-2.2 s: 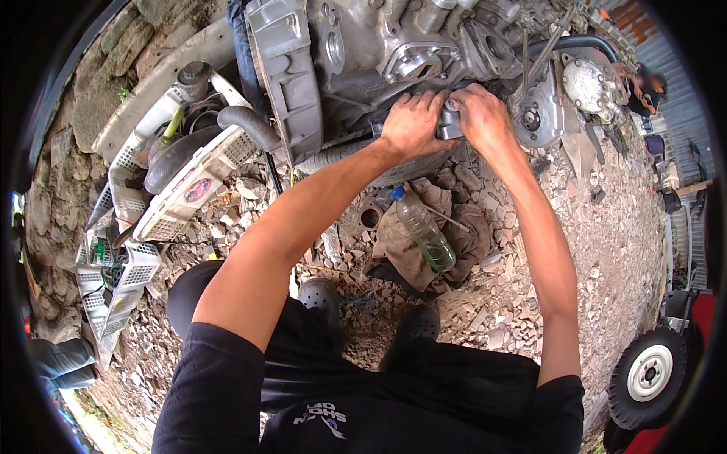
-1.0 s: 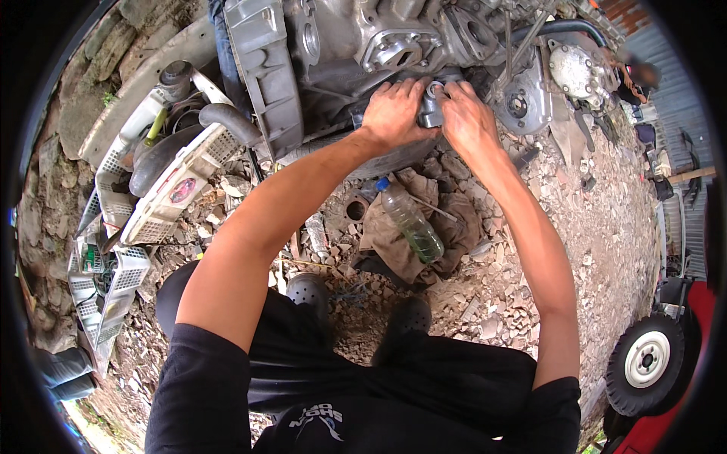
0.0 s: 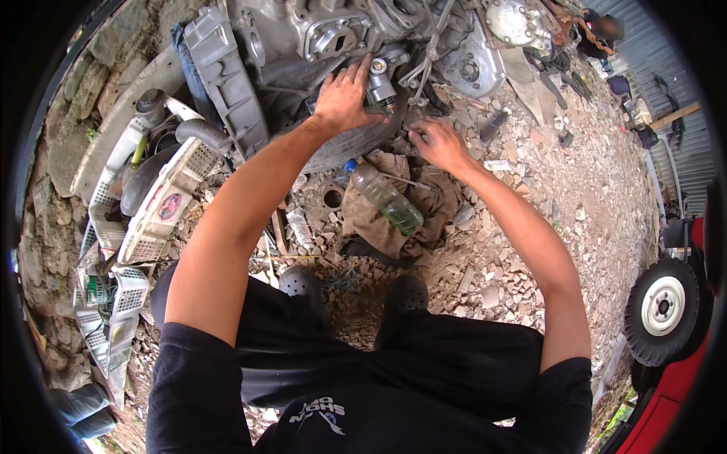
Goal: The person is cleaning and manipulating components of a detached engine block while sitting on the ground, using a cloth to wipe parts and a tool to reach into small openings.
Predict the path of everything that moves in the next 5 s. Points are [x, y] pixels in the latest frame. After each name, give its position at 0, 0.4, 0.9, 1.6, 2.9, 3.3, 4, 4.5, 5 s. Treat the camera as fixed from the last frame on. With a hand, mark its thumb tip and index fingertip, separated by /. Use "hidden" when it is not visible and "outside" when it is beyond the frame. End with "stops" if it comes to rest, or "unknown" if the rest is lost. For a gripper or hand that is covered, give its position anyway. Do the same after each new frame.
coiled metal spring with plug: hidden hidden hidden [390, 109] [363, 126] [358, 138] hidden hidden hidden
small dark metal plunger: hidden hidden hidden hidden [395, 134] [387, 146] [394, 109] stops
left hand: [386, 121]/[366, 54] [389, 116]/[368, 53] [390, 111]/[366, 55] [376, 125]/[364, 58] [363, 136]/[355, 123] [358, 145]/[344, 133] [353, 140]/[328, 146] [348, 147]/[337, 143] [350, 155]/[335, 154]
right hand: [413, 131]/[414, 121] [396, 129]/[401, 122] [393, 117]/[397, 115] [387, 120]/[397, 116] [373, 139]/[381, 116] [369, 150]/[376, 132] [383, 108]/[395, 111] [383, 101]/[386, 103] [385, 100]/[381, 105]

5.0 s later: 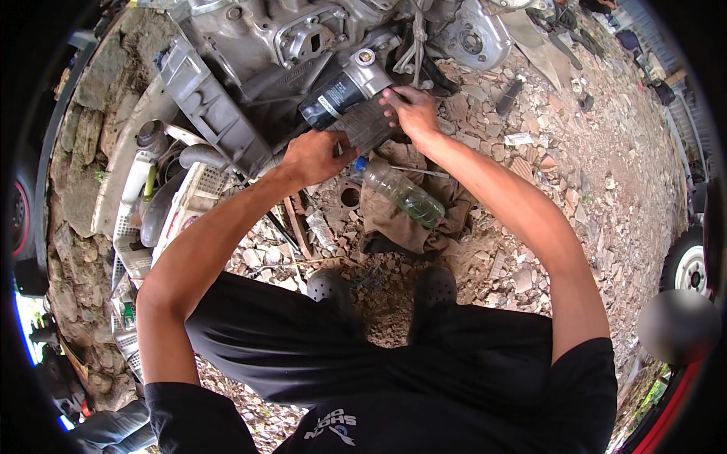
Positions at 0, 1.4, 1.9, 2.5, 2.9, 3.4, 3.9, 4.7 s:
coiled metal spring with plug: hidden [345, 136] [349, 115] [341, 86] [339, 101] [341, 127] [342, 134] [343, 167]
white toothbrush: [420, 171] [424, 115] [386, 117] [436, 115] [434, 119] [444, 178] [440, 182] [431, 191]
clear plastic bottle with blue cap: [403, 194] [403, 194] [403, 194] [403, 194] [403, 194] [403, 194] [393, 188] [404, 124]
left hand: [356, 155]/[342, 155] [347, 109]/[366, 130] [339, 78]/[367, 92] [325, 56]/[365, 71] [325, 69]/[357, 82] [346, 95]/[361, 112] [348, 101]/[361, 129] [355, 119]/[372, 140]
right hand: [384, 90]/[382, 95] [425, 134]/[438, 136] [377, 123]/[373, 113] [391, 109]/[390, 102] [393, 110]/[388, 99] [447, 175]/[434, 160] [393, 206]/[400, 161] [436, 120]/[378, 102]

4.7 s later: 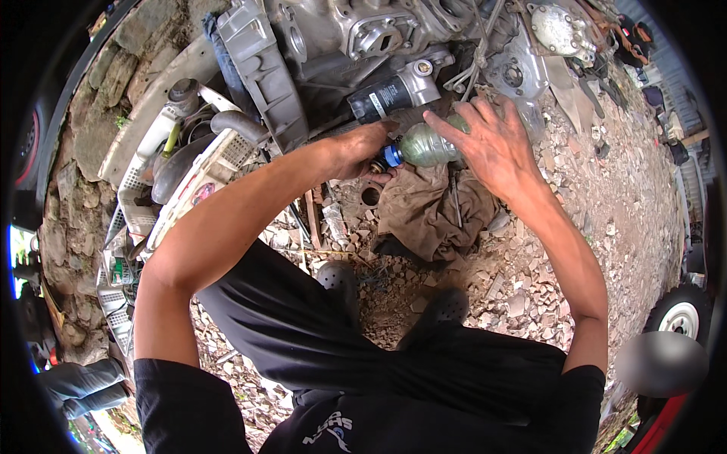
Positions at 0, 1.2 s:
clear plastic bottle with blue cap: [460, 136] [477, 102]
right hand: [475, 140]/[428, 111] [479, 106]/[440, 88]

